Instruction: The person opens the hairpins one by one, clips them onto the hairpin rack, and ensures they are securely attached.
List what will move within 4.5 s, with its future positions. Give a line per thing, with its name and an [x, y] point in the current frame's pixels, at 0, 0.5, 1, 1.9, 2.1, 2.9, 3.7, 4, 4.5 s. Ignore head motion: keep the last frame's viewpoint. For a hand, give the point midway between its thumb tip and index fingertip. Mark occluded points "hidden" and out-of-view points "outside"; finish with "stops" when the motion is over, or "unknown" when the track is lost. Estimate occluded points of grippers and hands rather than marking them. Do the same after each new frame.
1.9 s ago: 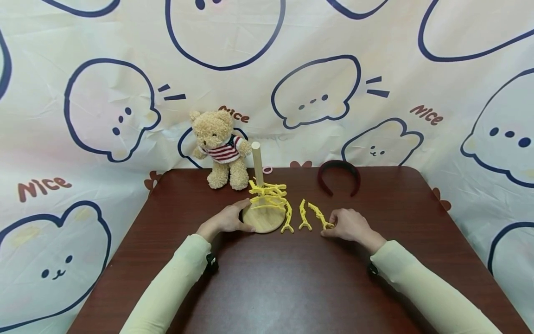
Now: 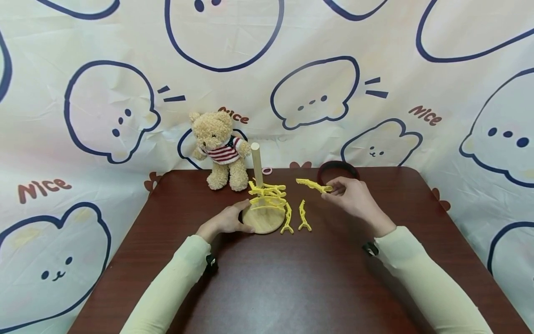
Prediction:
yellow hair clip: [314, 185] [300, 179] [291, 179] [276, 178] [272, 178] [266, 179] stops
right hand: [319, 192] [307, 185] [299, 186] [282, 186] [278, 185] stops

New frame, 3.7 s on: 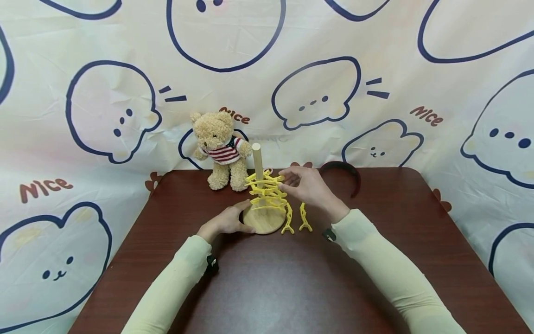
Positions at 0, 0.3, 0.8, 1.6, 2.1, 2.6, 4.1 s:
yellow hair clip: [304, 217] [304, 217] [304, 217] [304, 217] [303, 216] [303, 214] [311, 206]
right hand: [273, 182] [273, 183] [277, 184] [296, 216] [301, 226] [307, 221] [314, 211]

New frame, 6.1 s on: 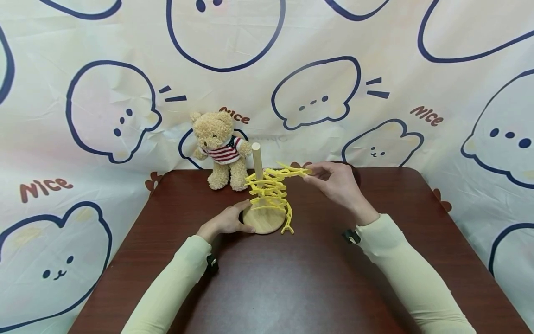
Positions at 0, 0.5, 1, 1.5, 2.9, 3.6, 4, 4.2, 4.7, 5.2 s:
yellow hair clip: [291, 172] [276, 173] [265, 173] stops
right hand: [301, 175] [287, 175] [276, 174] [274, 174] [287, 186] [288, 223] [286, 229] [286, 230] [293, 223] [289, 226]

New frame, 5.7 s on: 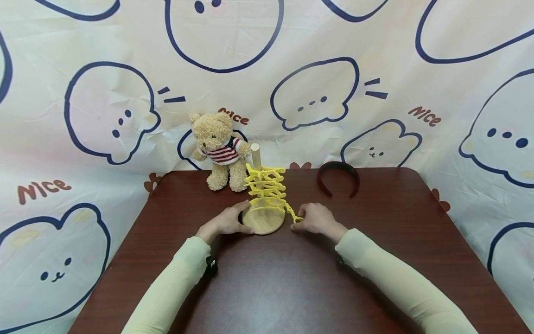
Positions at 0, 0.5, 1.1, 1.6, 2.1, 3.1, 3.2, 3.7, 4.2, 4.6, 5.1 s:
yellow hair clip: [291, 212] [294, 209] [300, 201] [303, 185] [301, 172] [292, 163] [291, 164] [278, 164] [268, 162] [263, 161] [262, 161]
right hand: [291, 224] [296, 220] [303, 204] [307, 188] [308, 177] [300, 170] [299, 170] [288, 171] [278, 168] [273, 167] [272, 165]

